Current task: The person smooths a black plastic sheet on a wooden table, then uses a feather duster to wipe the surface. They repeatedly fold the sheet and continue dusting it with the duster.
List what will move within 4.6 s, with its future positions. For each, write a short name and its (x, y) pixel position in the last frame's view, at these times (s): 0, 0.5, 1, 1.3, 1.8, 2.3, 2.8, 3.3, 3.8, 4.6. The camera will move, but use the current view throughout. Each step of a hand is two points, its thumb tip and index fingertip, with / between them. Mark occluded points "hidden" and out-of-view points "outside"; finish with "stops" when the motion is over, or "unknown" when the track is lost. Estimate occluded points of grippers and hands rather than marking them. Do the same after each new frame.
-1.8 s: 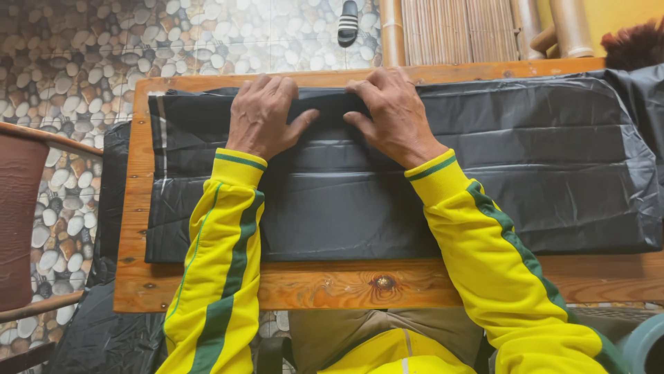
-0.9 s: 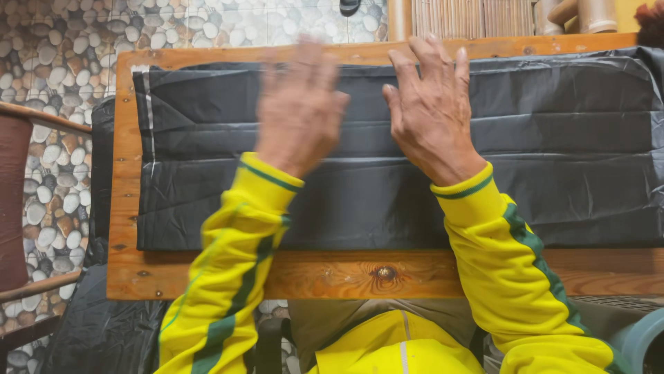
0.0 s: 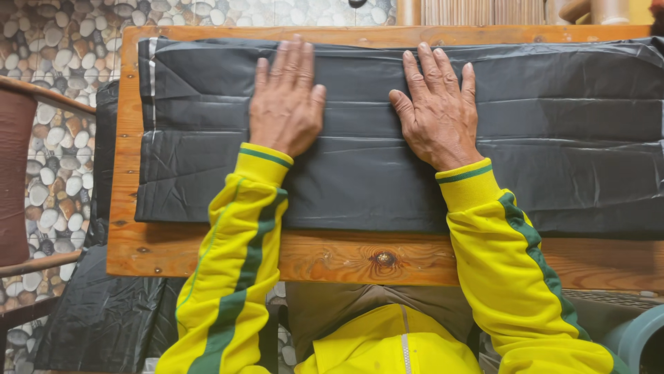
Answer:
black plastic sheet: (399, 137) (404, 135) (389, 136) (390, 134) (380, 138) (357, 143) (333, 138) (344, 137) (347, 138) (365, 139)
left hand: (327, 91)/(314, 45) (313, 87)/(299, 43) (291, 81)/(275, 37) (270, 76)/(250, 33) (347, 102)/(337, 58) (300, 96)/(290, 55) (182, 92)/(154, 53) (181, 92)/(154, 54) (181, 92)/(154, 53) (308, 101)/(278, 53)
right hand: (393, 96)/(406, 55) (304, 114)/(329, 63) (344, 97)/(369, 49) (345, 96)/(370, 47) (274, 88)/(302, 47) (269, 86)/(294, 57) (247, 104)/(276, 55) (253, 96)/(276, 47) (287, 83)/(303, 42) (312, 85)/(328, 45)

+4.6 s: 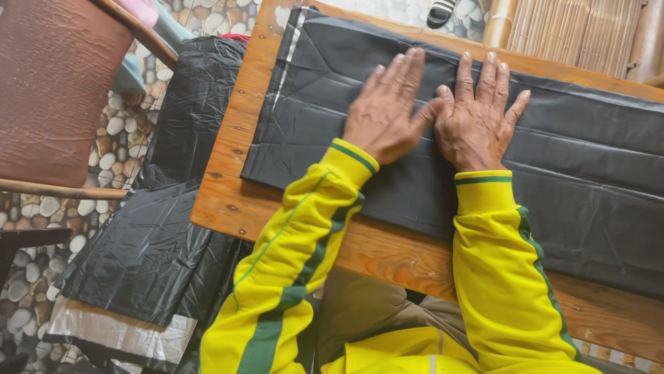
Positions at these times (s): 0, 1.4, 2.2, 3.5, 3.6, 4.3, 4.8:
black plastic sheet: (482, 156) (484, 152) (498, 159) (510, 155) (506, 155) (509, 158) (514, 156)
left hand: (441, 105)/(425, 51) (351, 66)/(339, 18) (514, 119)/(514, 71) (521, 121)/(526, 76) (521, 121)/(526, 76) (513, 117)/(521, 74) (515, 116)/(523, 73)
right hand: (443, 90)/(469, 55) (435, 87)/(476, 49) (537, 128)/(590, 85) (580, 137)/(618, 98) (606, 133)/(642, 101) (635, 137)/outside (587, 141)/(621, 100)

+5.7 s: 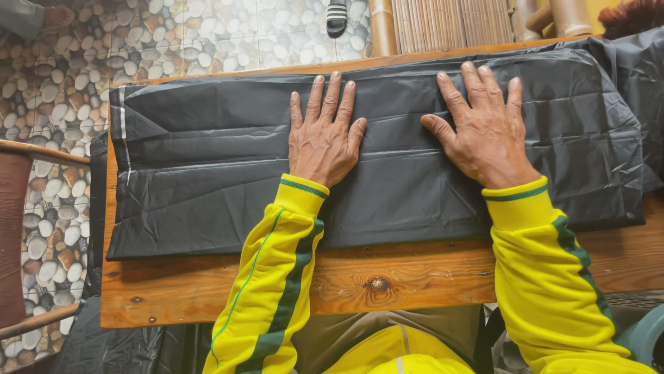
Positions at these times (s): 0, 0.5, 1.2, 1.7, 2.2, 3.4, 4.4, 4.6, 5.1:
black plastic sheet: (382, 156) (380, 157) (384, 155) (381, 153) hidden (383, 148) (352, 149) (347, 149) (340, 160)
left hand: (364, 123)/(352, 84) (363, 122)/(354, 84) (355, 115)/(345, 76) (341, 107)/(330, 70) unknown
right hand: (423, 121)/(441, 74) (383, 142)/(395, 89) (441, 95)/(466, 55) (440, 95)/(465, 54) unknown

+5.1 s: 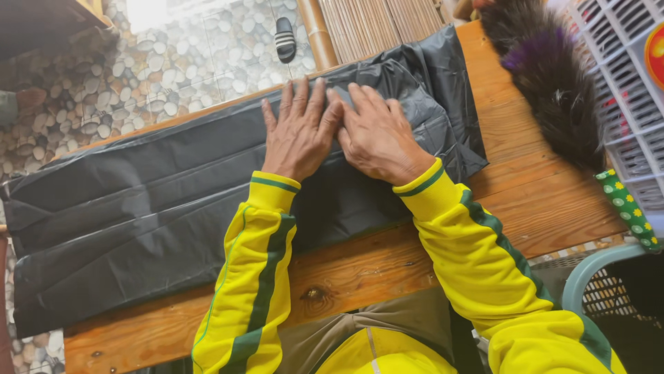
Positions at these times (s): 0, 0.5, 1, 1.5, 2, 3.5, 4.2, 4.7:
black plastic sheet: (254, 187) (249, 189) (260, 176) (247, 186) (246, 185) (257, 192) (218, 212) (220, 208)
feather duster with green handle: (555, 91) (555, 91) (555, 91) (555, 91) (555, 91) (334, 92) (244, 152) (317, 129)
left hand: (339, 109)/(324, 83) (344, 116)/(324, 81) (370, 117)/(355, 81) (319, 162)/(302, 121) (363, 178)/(349, 136) (325, 161)/(303, 129) (261, 192)/(232, 160) (259, 179)/(236, 148)
right hand: (336, 130)/(336, 99) (347, 101)/(350, 69) (382, 85)/(389, 48) (377, 88)/(386, 46) (411, 158)/(427, 114) (383, 193)/(365, 145) (273, 238)/(252, 198) (338, 217)/(319, 175)

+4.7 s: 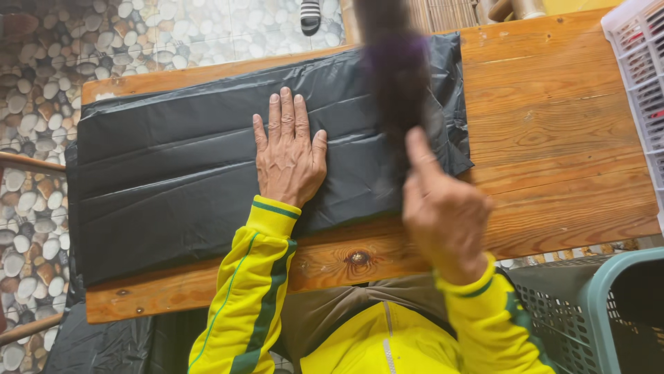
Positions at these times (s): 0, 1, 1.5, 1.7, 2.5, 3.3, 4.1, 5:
black plastic sheet: (275, 156) (282, 151) (280, 152) (279, 154) (329, 147) (351, 141) (349, 148) (350, 141)
feather duster with green handle: (396, 88) (423, 99) (383, 105) (452, 83) (515, 91) (385, 113) (426, 109) (557, 78)
left hand: (321, 133)/(301, 97) (327, 131)/(303, 93) (326, 133)/(303, 95) (329, 132)/(305, 93) (439, 121)/(415, 80) (369, 110)/(361, 77) (365, 108)/(354, 79) (377, 104)/(363, 66)
right hand: (416, 176)/(405, 131) (449, 166)/(442, 132) (424, 174)/(411, 142) (461, 157)/(459, 121) (531, 166)/(527, 129) (431, 198)/(420, 161) (479, 184)/(465, 149) (554, 146)/(558, 112)

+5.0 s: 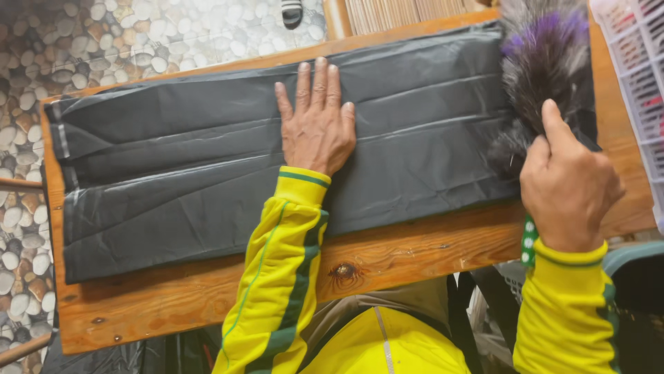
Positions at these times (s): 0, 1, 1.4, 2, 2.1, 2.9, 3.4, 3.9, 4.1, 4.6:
black plastic sheet: (327, 143) (378, 130) (375, 133) (358, 137) (358, 137) (347, 138) (340, 135) (311, 146) (314, 146) (323, 143)
feather duster with green handle: (542, 64) (330, 116) (450, 77) (287, 143) (290, 142) (302, 145) (278, 157) (195, 177) (217, 171) (212, 164)
left hand: (352, 102)/(334, 62) (310, 118)/(309, 89) (319, 107)/(302, 72) (365, 270)/(311, 230) (369, 280)/(322, 241) (322, 273)/(358, 267) (284, 280)/(303, 289) (244, 298)/(264, 310) (239, 291)/(258, 301) (239, 297)/(256, 312)
right hand: (540, 139)/(544, 101) (385, 205)/(370, 165) (453, 166)/(456, 124) (349, 144)/(333, 126) (336, 100)/(321, 73) (296, 78)/(305, 47) (297, 79)/(299, 42) (251, 102)/(253, 63) (252, 105)/(253, 62) (264, 107)/(265, 63)

